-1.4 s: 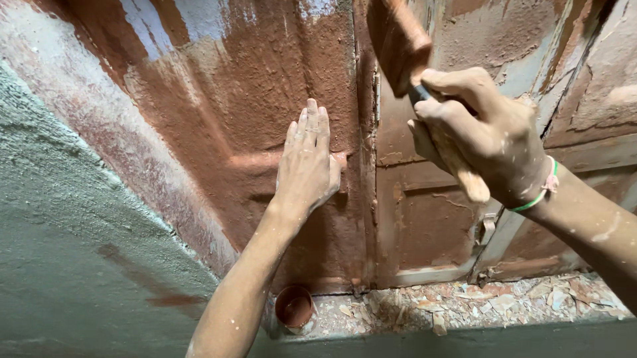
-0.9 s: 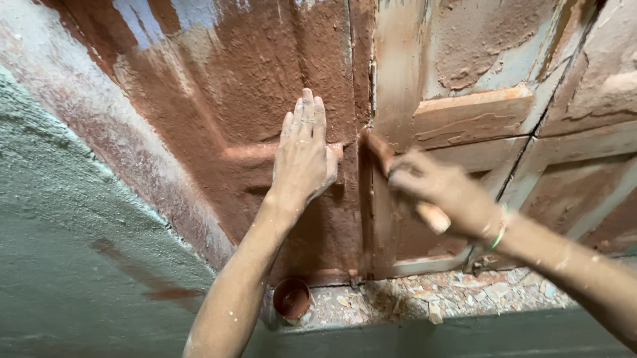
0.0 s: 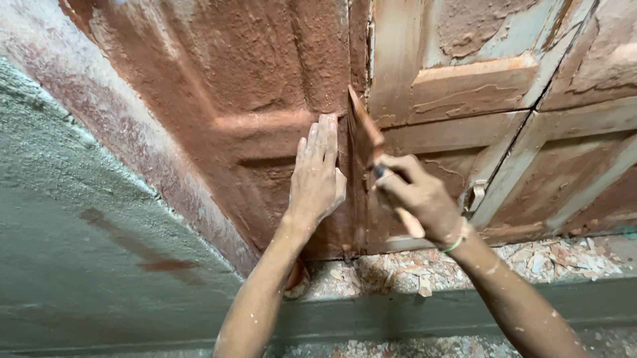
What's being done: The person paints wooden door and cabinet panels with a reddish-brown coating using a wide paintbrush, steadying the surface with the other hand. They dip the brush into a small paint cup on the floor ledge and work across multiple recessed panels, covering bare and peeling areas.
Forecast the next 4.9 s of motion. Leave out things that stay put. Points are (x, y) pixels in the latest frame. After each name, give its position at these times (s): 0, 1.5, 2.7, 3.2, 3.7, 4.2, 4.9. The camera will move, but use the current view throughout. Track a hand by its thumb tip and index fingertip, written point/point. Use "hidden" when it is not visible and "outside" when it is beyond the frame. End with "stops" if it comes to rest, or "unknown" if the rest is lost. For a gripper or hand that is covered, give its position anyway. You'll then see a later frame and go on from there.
wide paintbrush with wooden handle: (377, 161) (339, 246) (355, 231) (343, 286) (332, 233) (343, 227) (376, 224)
left hand: (336, 172)/(328, 122) (335, 264)/(329, 244) (317, 220)/(309, 196) (310, 218)/(307, 198) (293, 221)/(289, 202) (300, 223)/(295, 203) (330, 226)/(323, 204)
right hand: (385, 196)/(385, 184) (358, 285)/(342, 264) (359, 261)/(363, 238) (345, 291)/(345, 279) (333, 261)/(339, 241) (347, 259)/(350, 236) (379, 256)/(380, 234)

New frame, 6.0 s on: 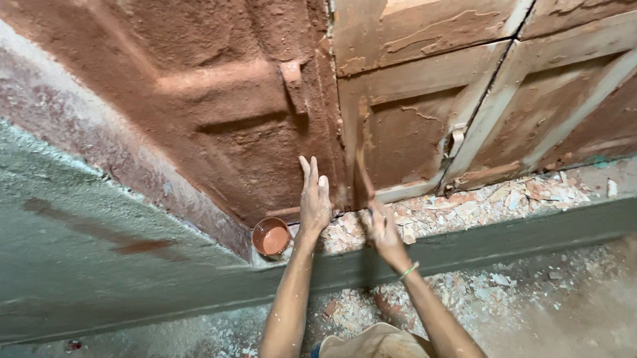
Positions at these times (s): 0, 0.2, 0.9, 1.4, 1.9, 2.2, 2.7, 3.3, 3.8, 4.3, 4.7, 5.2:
wide paintbrush with wooden handle: (370, 194) (371, 223) (372, 232) (369, 178) (375, 155) (363, 203) (367, 142) (390, 166) (396, 122) (392, 58) (383, 87) (384, 73)
left hand: (323, 177)/(311, 156) (333, 177)/(319, 155) (338, 178)/(324, 157) (337, 178)/(323, 156) (338, 178)/(323, 155) (338, 177)/(323, 154) (335, 176)/(321, 155) (341, 173)/(318, 143) (333, 113)/(301, 68) (329, 117)/(303, 72) (325, 117)/(302, 73) (324, 121)/(302, 74)
right hand: (372, 218)/(371, 200) (376, 245)/(372, 218) (373, 236)/(370, 224) (380, 200)/(371, 184) (393, 188)/(384, 167) (372, 220)/(366, 209) (384, 182)/(378, 156) (401, 213)/(404, 180) (427, 131)/(412, 118) (417, 106)/(401, 80) (391, 115)/(379, 99) (396, 102)/(375, 90)

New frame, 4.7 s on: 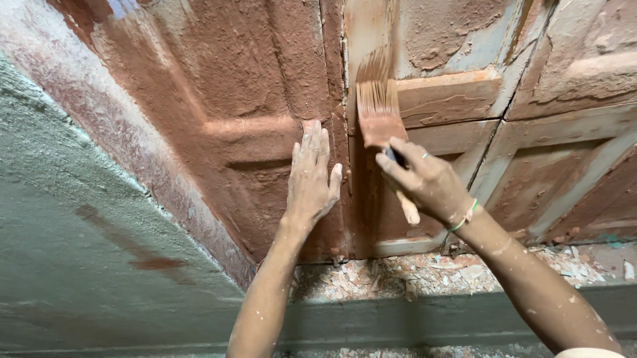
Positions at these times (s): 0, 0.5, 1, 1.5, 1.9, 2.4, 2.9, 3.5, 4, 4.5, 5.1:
wide paintbrush with wooden handle: (388, 147) (388, 136) (372, 211) (377, 122) (381, 164) (379, 203) (431, 106) (441, 110) (383, 220) (388, 165) (403, 116)
right hand: (395, 172)/(384, 157) (398, 161)/(380, 148) (380, 220)/(366, 212) (380, 146)/(374, 143) (393, 179)/(364, 170) (380, 224)/(365, 210) (430, 149)/(425, 135) (436, 141)/(431, 130) (393, 231)/(374, 225) (401, 190)/(383, 186) (400, 155)/(407, 137)

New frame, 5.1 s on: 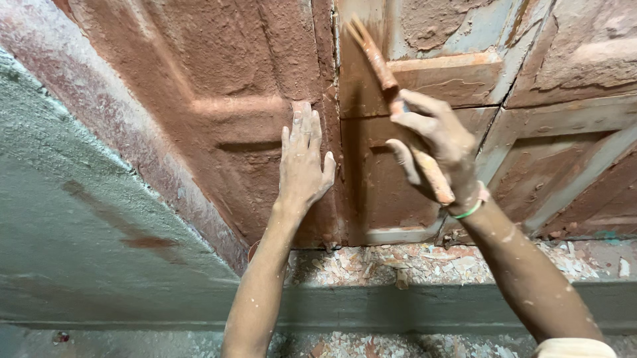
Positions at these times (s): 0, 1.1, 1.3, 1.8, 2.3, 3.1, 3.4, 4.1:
wide paintbrush with wooden handle: (395, 99) (365, 198) (450, 163) (386, 187) (498, 167) (449, 165) (414, 172) (396, 144)
left hand: (327, 156)/(311, 111) (325, 155)/(310, 111) (324, 157)/(309, 112) (324, 156)/(307, 112) (324, 158)/(306, 112) (324, 157)/(307, 112) (324, 156)/(307, 111) (324, 143)/(302, 99)
right hand: (391, 140)/(398, 122) (371, 210)/(370, 199) (451, 175)/(457, 169) (389, 196)/(390, 187) (477, 179)/(491, 179) (434, 180)/(444, 172) (412, 198)/(416, 185) (397, 163)/(395, 149)

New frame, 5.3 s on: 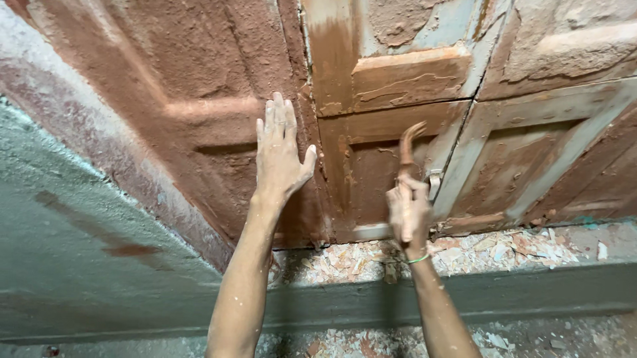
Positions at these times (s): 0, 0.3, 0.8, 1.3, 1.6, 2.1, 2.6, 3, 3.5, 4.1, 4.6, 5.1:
wide paintbrush with wooden handle: (405, 174) (342, 204) (357, 189) (333, 222) (322, 196) (269, 251) (278, 253) (311, 262) (351, 243) (483, 214) (463, 216) (495, 180)
left hand: (311, 149)/(284, 100) (310, 172)/(287, 131) (300, 206)/(282, 172) (292, 224)/(275, 190) (276, 226)/(255, 192) (275, 295)/(249, 269) (267, 298)/(243, 274) (275, 285)/(252, 259) (293, 265)/(271, 235) (400, 225)/(380, 189) (423, 212)/(407, 177) (418, 214)/(411, 184)
right hand: (392, 188)/(401, 180) (345, 224)/(344, 208) (350, 216)/(350, 198) (331, 235)/(328, 223) (316, 222)/(317, 205) (267, 245)/(271, 244) (281, 249)/(282, 250) (327, 264)/(322, 261) (368, 258)/(362, 243) (495, 234)/(491, 212) (455, 239)/(456, 219) (490, 210)/(492, 190)

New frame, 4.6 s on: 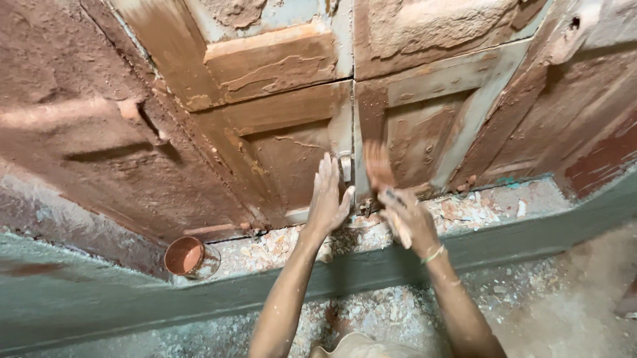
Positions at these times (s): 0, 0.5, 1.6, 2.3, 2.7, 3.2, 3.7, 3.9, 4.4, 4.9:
wide paintbrush with wooden handle: (386, 191) (401, 157) (400, 158) (450, 153) (386, 217) (436, 139) (405, 198) (454, 134) (427, 139) (445, 116)
left hand: (351, 190)/(332, 156) (349, 191)/(340, 162) (345, 192)/(341, 165) (348, 193)/(340, 163) (349, 197)/(342, 168) (349, 197)/(339, 169) (350, 196)/(332, 169) (348, 193)/(330, 167) (345, 170)/(325, 144) (366, 147)/(341, 120)
right hand: (380, 214)/(379, 196) (400, 187)/(397, 168) (394, 183)/(393, 170) (445, 173)/(448, 162) (387, 231)/(381, 219) (429, 170)/(430, 153) (410, 219)/(399, 203) (450, 162)/(453, 147) (443, 153)/(427, 140) (432, 124)/(447, 119)

